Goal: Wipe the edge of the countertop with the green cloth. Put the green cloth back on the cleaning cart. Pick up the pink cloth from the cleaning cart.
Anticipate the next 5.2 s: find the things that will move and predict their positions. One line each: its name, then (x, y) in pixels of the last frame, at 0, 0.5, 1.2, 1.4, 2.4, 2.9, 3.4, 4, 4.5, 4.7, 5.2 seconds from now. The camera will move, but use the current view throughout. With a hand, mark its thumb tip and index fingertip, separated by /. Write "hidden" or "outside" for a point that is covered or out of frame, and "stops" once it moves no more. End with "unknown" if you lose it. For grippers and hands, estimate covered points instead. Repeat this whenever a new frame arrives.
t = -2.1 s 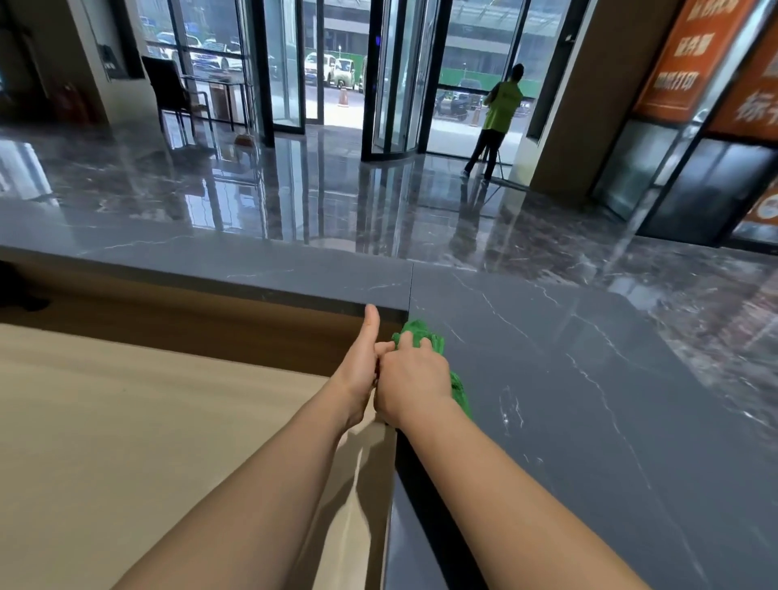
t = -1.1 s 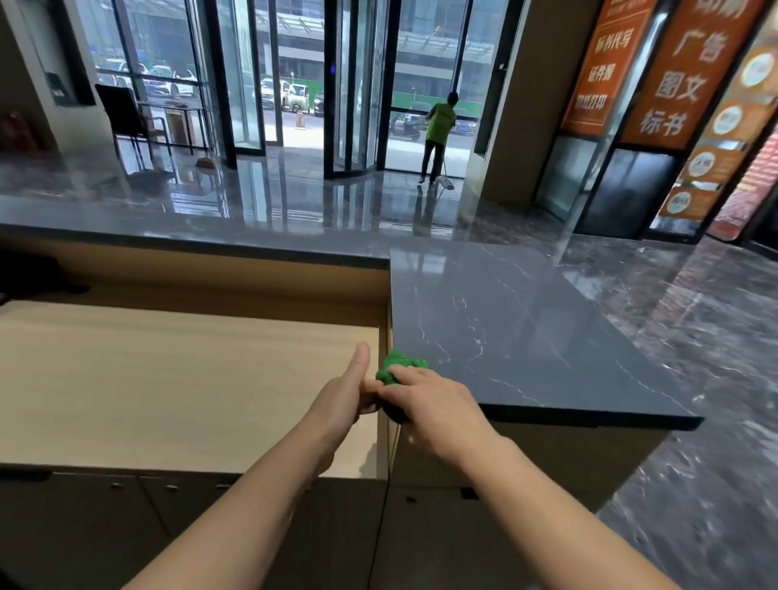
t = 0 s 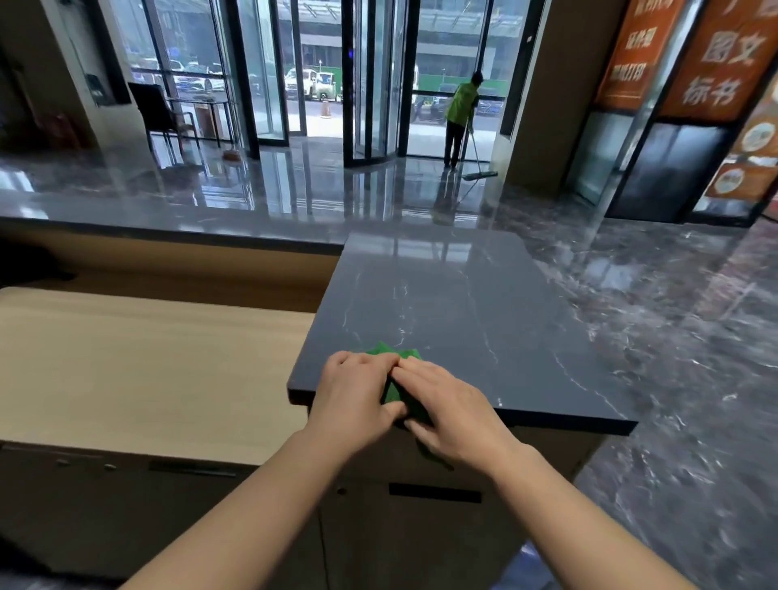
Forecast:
green cloth: (395, 380) (587, 388) outside outside hidden hidden hidden hidden hidden hidden hidden
left hand: (409, 397)/(405, 352) (590, 411)/(576, 377) outside outside unknown
right hand: (402, 414)/(385, 361) (581, 436)/(563, 384) (759, 508)/(777, 434) outside unknown

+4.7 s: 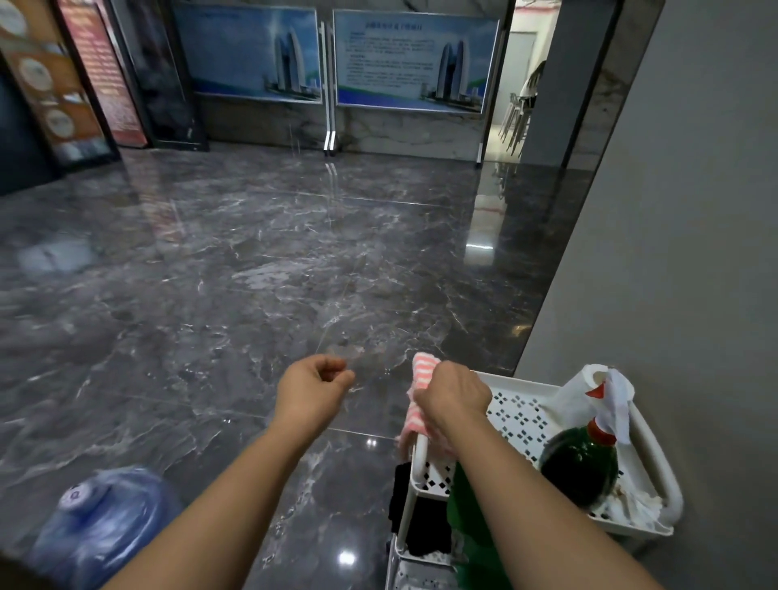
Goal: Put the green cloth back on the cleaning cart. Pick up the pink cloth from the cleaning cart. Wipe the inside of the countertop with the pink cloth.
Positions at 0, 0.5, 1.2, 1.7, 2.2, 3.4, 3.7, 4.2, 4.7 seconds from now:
pink and white zigzag cloth: (422, 399) (360, 339) (87, 399) outside hidden hidden hidden hidden hidden
left hand: (349, 370)/(345, 365) (309, 336)/(308, 345) outside unknown
right hand: (426, 388)/(437, 380) (386, 333)/(383, 333) (87, 371)/(84, 386) outside unknown

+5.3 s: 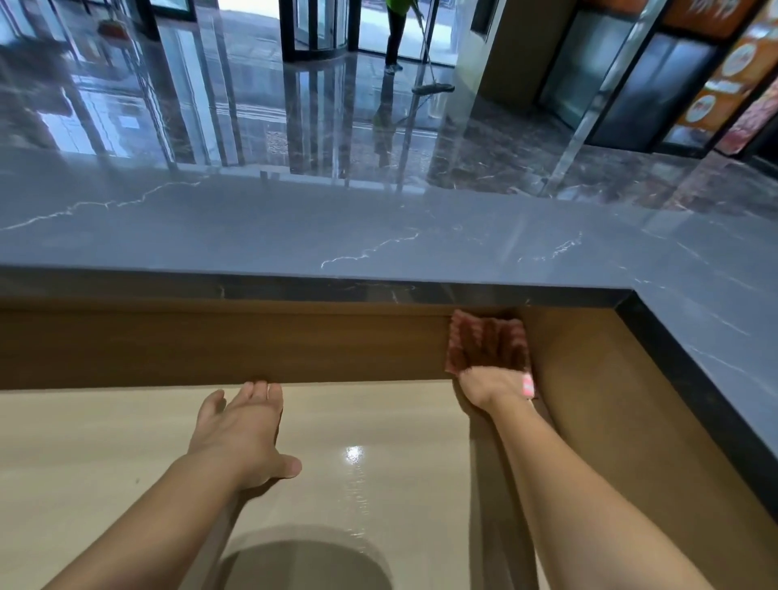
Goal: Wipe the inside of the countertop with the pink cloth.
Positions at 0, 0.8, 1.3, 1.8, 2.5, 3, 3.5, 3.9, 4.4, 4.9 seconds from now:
pink and white zigzag cloth: (489, 353) (502, 383) (338, 419) (513, 434) (312, 492) (538, 471) (349, 517) (466, 547) (492, 573) outside
left hand: (302, 453)/(275, 372) (301, 455)/(273, 372) (285, 462)/(244, 385) (316, 516)/(283, 416) outside/(252, 475) outside/(248, 490) outside/(237, 493) outside/(256, 551) outside outside
right hand: (450, 352)/(468, 318) (481, 384)/(479, 371) (294, 429)/(308, 381) (482, 445)/(485, 396) (265, 529)/(268, 463) (504, 476)/(507, 428) (297, 539)/(315, 471) (424, 566)/(427, 497) (442, 568)/(464, 504) outside

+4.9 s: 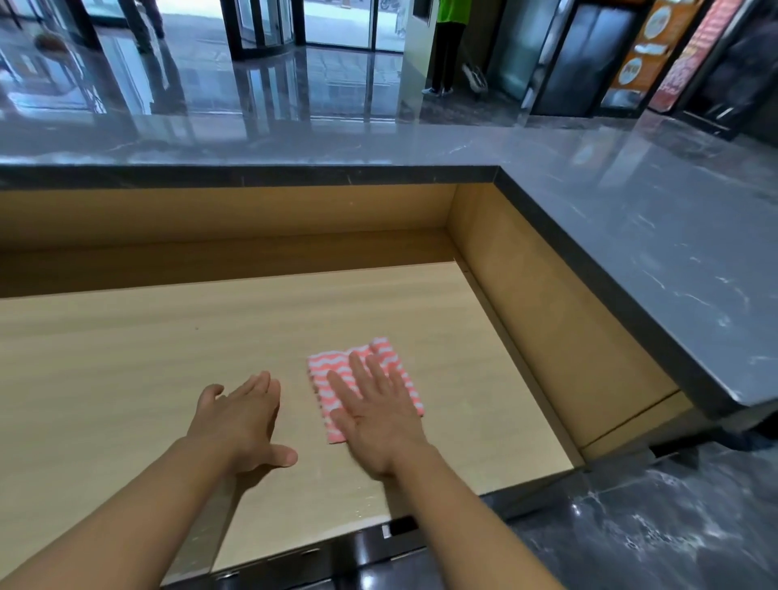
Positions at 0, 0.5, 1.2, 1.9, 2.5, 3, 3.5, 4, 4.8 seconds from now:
pink and white zigzag cloth: (362, 388) (496, 375) (416, 426) (396, 462) (526, 430) (371, 458) (407, 424) (448, 421) (326, 454)
left hand: (301, 449)/(277, 373) (300, 446)/(276, 371) (298, 493)/(277, 443) (295, 493)/(274, 447) (297, 494)/(272, 452) (254, 495)/(245, 434) (216, 518)/(213, 445) (218, 511)/(215, 419) (100, 563)/(110, 466)
right hand: (333, 403)/(332, 365) (464, 374)/(474, 344) (390, 453)/(377, 399) (357, 484)/(361, 421) (509, 449)/(499, 392) (325, 464)/(347, 421) (376, 447)/(394, 390) (410, 412)/(432, 379) (274, 476)/(309, 417)

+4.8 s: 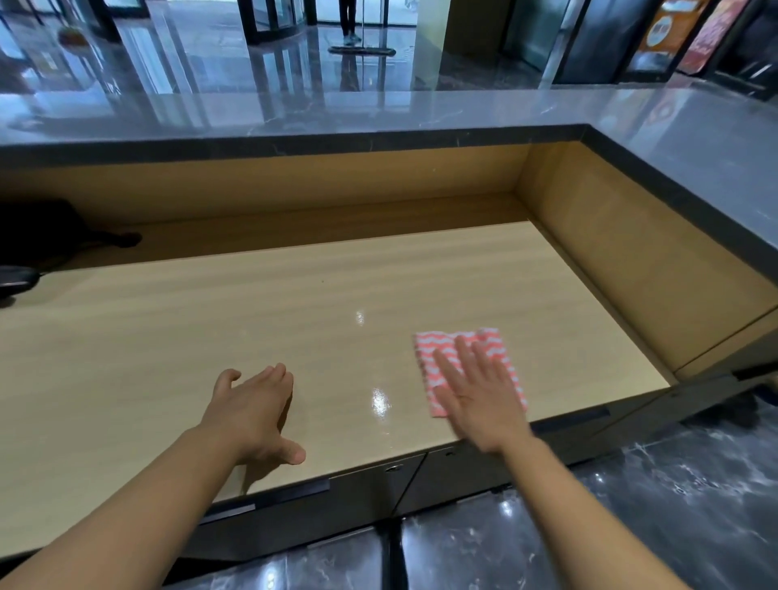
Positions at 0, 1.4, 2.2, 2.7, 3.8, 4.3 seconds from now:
pink and white zigzag cloth: (468, 371) (493, 321) (451, 289) (387, 284) (409, 256) (375, 241)
left hand: (309, 449)/(292, 384) (312, 385)/(288, 336) (321, 355)/(290, 309) (311, 349)/(273, 283) (300, 309)/(259, 257) (296, 303)/(264, 268)
right hand: (438, 383)/(439, 347) (460, 318)/(472, 294) (426, 297)/(431, 273) (358, 278)/(370, 257) (380, 250)/(392, 233) (351, 249)/(353, 238)

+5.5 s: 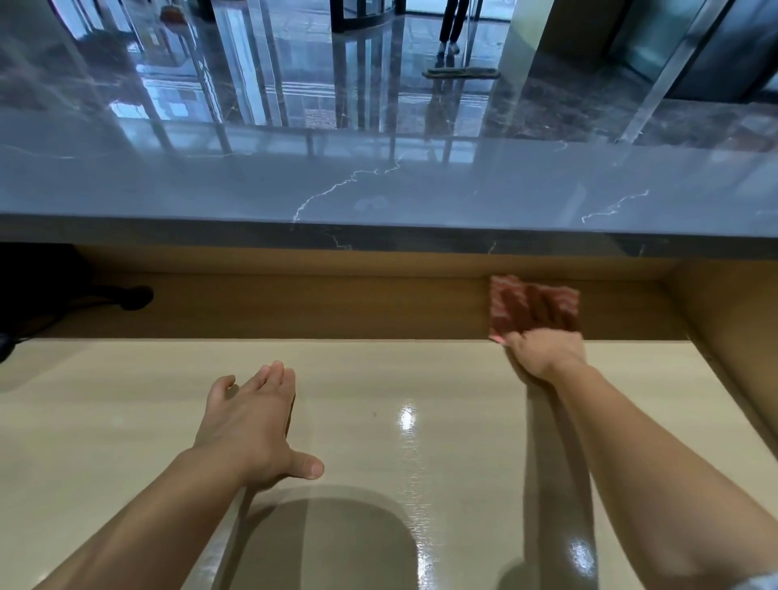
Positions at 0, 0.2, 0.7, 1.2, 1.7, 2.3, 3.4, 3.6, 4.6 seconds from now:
pink and white zigzag cloth: (535, 315) (550, 320) (301, 302) (272, 314) (360, 338) (168, 374) (177, 402) (267, 403) (61, 480)
left hand: (330, 455)/(292, 353) (329, 451)/(291, 351) (212, 448)/(198, 357) (142, 476)/(146, 387) (145, 477)/(140, 389) (101, 555)/(108, 441) (123, 571)/(112, 439) (118, 570)/(105, 446) outside/(34, 588)
right hand: (511, 329)/(519, 339) (516, 325)/(529, 331) (266, 328)/(281, 327) (233, 329)/(256, 325) (318, 341)/(340, 341) (125, 401)/(133, 355) (129, 430)/(138, 382) (226, 426)/(235, 378) outside

